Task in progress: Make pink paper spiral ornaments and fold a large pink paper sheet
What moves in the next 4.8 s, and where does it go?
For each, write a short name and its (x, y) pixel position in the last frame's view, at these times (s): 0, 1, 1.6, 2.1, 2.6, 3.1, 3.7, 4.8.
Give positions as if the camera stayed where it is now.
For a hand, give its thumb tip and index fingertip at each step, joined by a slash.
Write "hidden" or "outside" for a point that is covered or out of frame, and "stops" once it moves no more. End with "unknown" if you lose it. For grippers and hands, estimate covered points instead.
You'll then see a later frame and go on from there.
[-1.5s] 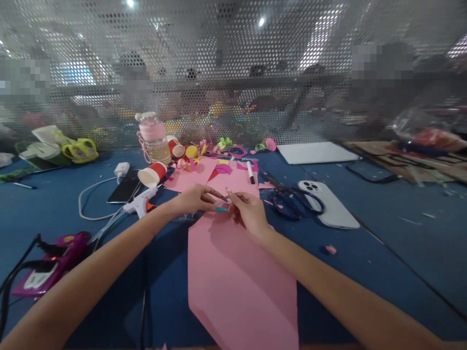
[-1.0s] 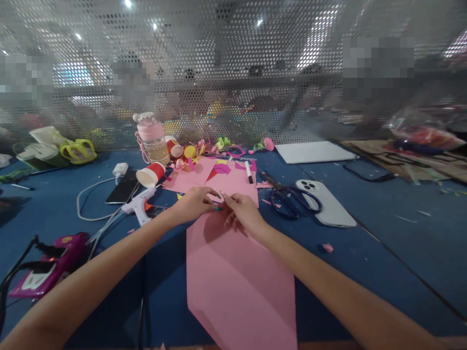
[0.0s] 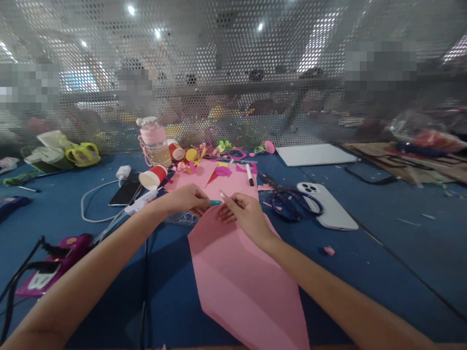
large pink paper sheet with cut corners: (246, 277) (257, 271) (258, 275) (260, 275) (253, 273) (218, 280) (207, 277) (207, 279)
left hand: (216, 207)/(207, 214) (210, 220)/(213, 219) (213, 213)/(211, 220) (218, 214)/(211, 219) (215, 217)/(207, 218) (207, 213)/(200, 217) (207, 209)/(196, 213) (207, 216)/(201, 216)
right hand: (220, 193)/(225, 208) (217, 202)/(220, 215) (220, 197)/(228, 207) (221, 198)/(227, 205) (220, 207)/(221, 205) (218, 219)/(229, 221) (217, 214)/(228, 217) (217, 217)/(225, 222)

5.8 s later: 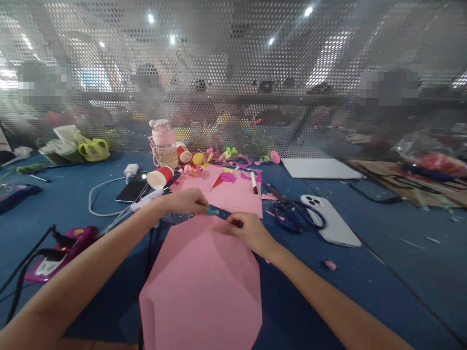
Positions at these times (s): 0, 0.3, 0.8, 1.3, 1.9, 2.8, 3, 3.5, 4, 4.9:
large pink paper sheet with cut corners: (204, 281) (202, 282) (204, 281) (208, 282) (207, 280) (206, 277) (208, 275) (212, 269) stops
left hand: (207, 213)/(199, 217) (208, 216)/(204, 218) (210, 222)/(205, 218) (209, 215)/(201, 219) (207, 211)/(201, 215) (212, 211)/(198, 211) (215, 208)/(200, 211) (217, 195)/(215, 196) (221, 203)/(201, 219) (223, 212)/(206, 225)
right hand: (217, 226)/(225, 232) (216, 226)/(225, 233) (216, 226)/(227, 231) (217, 225)/(227, 232) (219, 222)/(228, 230) (218, 222)/(232, 231) (220, 219)/(235, 228) (228, 208)/(238, 213) (234, 209)/(233, 200) (236, 213)/(229, 211)

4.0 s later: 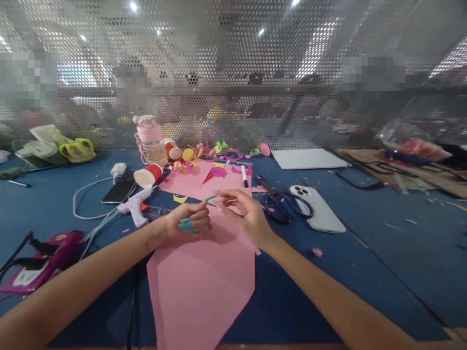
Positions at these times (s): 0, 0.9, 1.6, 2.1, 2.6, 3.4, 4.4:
large pink paper sheet with cut corners: (203, 266) (203, 266) (203, 266) (203, 266) (208, 266) (205, 276) (203, 282)
left hand: (210, 199)/(189, 218) (212, 209)/(194, 223) (214, 198)/(194, 213) (202, 216)/(202, 200) (208, 210)/(204, 206) (208, 205)/(194, 211) (204, 217)/(202, 217)
right hand: (221, 205)/(220, 196) (224, 209)/(217, 207) (249, 185)/(245, 190) (232, 196)/(231, 194) (221, 199)/(229, 195) (219, 199)/(224, 209) (216, 205)/(226, 216)

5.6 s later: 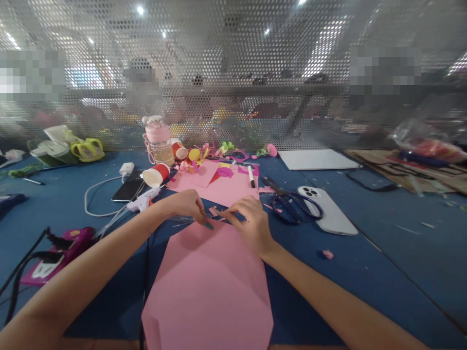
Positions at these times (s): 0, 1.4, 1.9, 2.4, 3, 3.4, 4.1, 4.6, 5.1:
large pink paper sheet with cut corners: (209, 284) (213, 287) (213, 287) (216, 289) (216, 286) (219, 281) (220, 282) (219, 284) (217, 284)
left hand: (206, 225)/(206, 224) (211, 228)/(209, 222) (209, 224)/(210, 220) (211, 226)/(209, 222) (214, 222)/(210, 222) (218, 216)/(210, 220) (214, 212)/(208, 220) (215, 216)/(204, 221) (222, 225)/(208, 222)
right hand: (221, 210)/(227, 217) (218, 215)/(213, 220) (218, 215)/(215, 222) (216, 216)/(215, 222) (222, 206)/(224, 209) (223, 204)/(231, 219) (223, 205)/(231, 220) (223, 207)/(226, 218) (222, 209)/(222, 216)

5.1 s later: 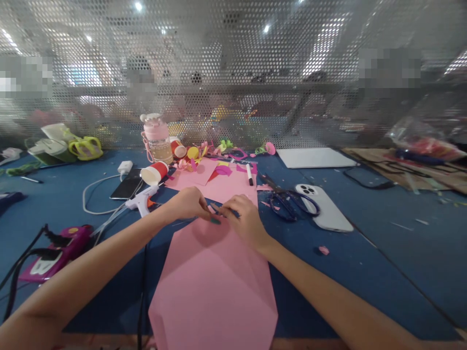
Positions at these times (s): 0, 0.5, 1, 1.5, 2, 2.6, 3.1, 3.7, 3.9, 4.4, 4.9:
large pink paper sheet with cut corners: (214, 280) (214, 280) (215, 282) (215, 282) (216, 279) (225, 277) (225, 277) (225, 283) (225, 282) (223, 285) (222, 280)
left hand: (219, 222)/(206, 220) (212, 222)/(209, 219) (213, 223)/(211, 219) (213, 225)/(210, 220) (209, 221)/(205, 221) (214, 221)/(208, 220) (211, 223)/(206, 220) (213, 223)/(210, 219) (214, 220)/(210, 219) (214, 226)/(211, 221) (220, 219)/(211, 218)

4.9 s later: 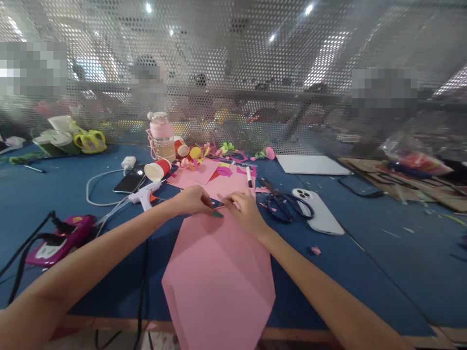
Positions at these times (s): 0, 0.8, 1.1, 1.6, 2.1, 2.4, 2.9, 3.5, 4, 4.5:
large pink paper sheet with cut corners: (220, 272) (219, 268) (206, 267) (204, 267) (203, 267) (204, 264) (204, 263) (209, 269) (212, 270) (215, 270)
left hand: (220, 215)/(211, 214) (221, 205)/(214, 210) (218, 208)/(211, 210) (216, 208)/(217, 208) (214, 205)/(218, 209) (207, 201)/(206, 205) (207, 205)/(203, 206) (210, 215)/(212, 212) (211, 216)/(212, 214) (213, 213)/(207, 215)
right hand: (220, 199)/(222, 207) (225, 198)/(229, 207) (222, 200)/(227, 209) (226, 200)/(226, 210) (225, 202)/(226, 212) (226, 201)/(226, 203) (223, 209)/(221, 204) (220, 207)/(217, 214) stops

